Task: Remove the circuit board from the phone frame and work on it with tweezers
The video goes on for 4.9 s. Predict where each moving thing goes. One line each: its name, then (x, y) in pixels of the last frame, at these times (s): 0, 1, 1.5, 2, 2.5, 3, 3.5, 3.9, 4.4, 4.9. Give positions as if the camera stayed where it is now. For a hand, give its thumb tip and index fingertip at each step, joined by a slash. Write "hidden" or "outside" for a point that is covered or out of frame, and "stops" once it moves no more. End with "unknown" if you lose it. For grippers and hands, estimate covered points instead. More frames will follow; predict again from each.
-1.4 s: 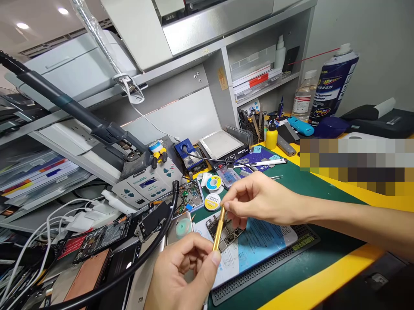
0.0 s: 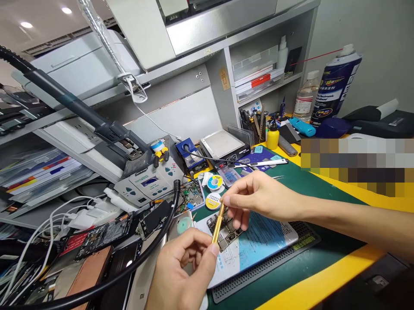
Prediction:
gold-handled precision knife: (217, 227) (217, 224) (209, 219) (208, 218) (207, 216) (205, 217) (186, 209) (182, 212) (189, 213) (199, 215)
left hand: (220, 243)/(216, 258) (218, 238)/(218, 254) (213, 235)/(212, 244) unknown
right hand: (220, 206)/(226, 214) (219, 195)/(225, 209) (240, 192)/(239, 195) (242, 186)/(229, 196) (223, 195)/(219, 195) (220, 202)/(216, 200) (239, 178)/(242, 178) (250, 184)/(251, 178) (248, 179)/(250, 174) (244, 153)/(245, 152)

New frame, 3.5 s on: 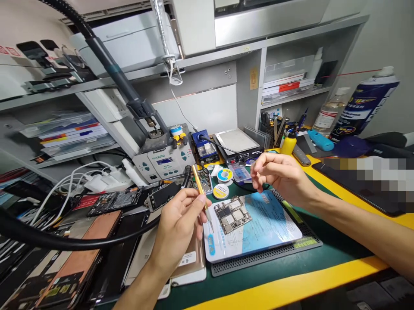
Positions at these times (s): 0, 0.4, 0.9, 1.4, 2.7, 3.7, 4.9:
gold-handled precision knife: (201, 189) (198, 190) (203, 193) (212, 197) (203, 191) (204, 192) (213, 189)
small grey rectangular pad: hidden hidden hidden hidden hidden (236, 210) (226, 214)
left hand: (207, 194)/(206, 201) (205, 192)/(204, 199) (208, 197)/(208, 202) (223, 204)/(217, 209) (209, 192)/(209, 199) (211, 193)/(213, 201) (218, 189)/(220, 196)
right hand: (257, 170)/(260, 171) (265, 179)/(268, 173) (264, 174)/(267, 169) (258, 153)/(259, 153) (252, 170)/(256, 170) (233, 211)/(242, 213) (226, 211)/(228, 219)

